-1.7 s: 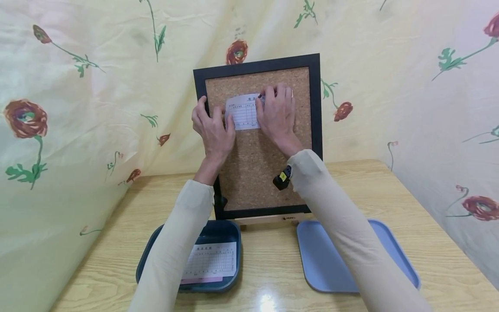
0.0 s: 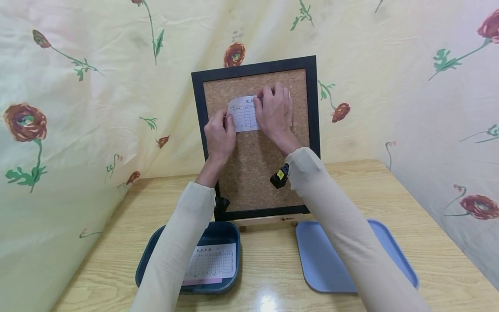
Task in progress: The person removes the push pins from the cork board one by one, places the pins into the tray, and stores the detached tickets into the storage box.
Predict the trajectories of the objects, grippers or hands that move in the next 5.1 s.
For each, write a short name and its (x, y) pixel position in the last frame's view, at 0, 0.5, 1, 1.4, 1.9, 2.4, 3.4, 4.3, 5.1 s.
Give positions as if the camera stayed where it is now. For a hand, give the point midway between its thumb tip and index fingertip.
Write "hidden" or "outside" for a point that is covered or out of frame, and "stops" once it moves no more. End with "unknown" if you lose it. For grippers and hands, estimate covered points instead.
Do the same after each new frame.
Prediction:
white printed paper ticket: (258, 112) (259, 112) (259, 112) (259, 113) (258, 112) (256, 113) (248, 116) (238, 125) (230, 135)
small metal push pin: hidden hidden hidden hidden (259, 101) (264, 103) (274, 108) (282, 117) (289, 126)
left hand: (239, 112) (238, 112) (238, 112) (238, 112) (237, 112) (236, 113) (227, 119) (216, 129) (208, 139)
right hand: (265, 96) (265, 97) (265, 99) (266, 100) (269, 100) (274, 101) (283, 107) (290, 117) (298, 126)

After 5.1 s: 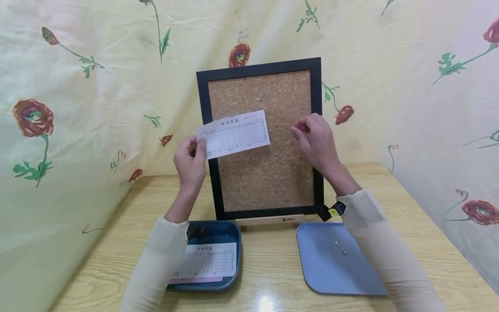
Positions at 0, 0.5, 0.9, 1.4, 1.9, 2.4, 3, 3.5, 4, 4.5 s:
white printed paper ticket: (234, 134) (229, 141) (223, 148) (213, 159) (202, 170) (197, 182) (188, 199) (187, 216) (186, 227) (189, 238)
small metal push pin: (292, 127) (301, 137) (311, 146) (319, 159) (324, 172) (334, 185) (346, 205) (345, 219) (342, 232) (343, 236)
left hand: (212, 138) (207, 144) (200, 152) (191, 161) (179, 173) (174, 184) (164, 202) (163, 216) (163, 225) (167, 233)
right hand: (302, 127) (311, 138) (319, 148) (330, 161) (335, 174) (344, 188) (356, 207) (355, 222) (352, 233) (352, 239)

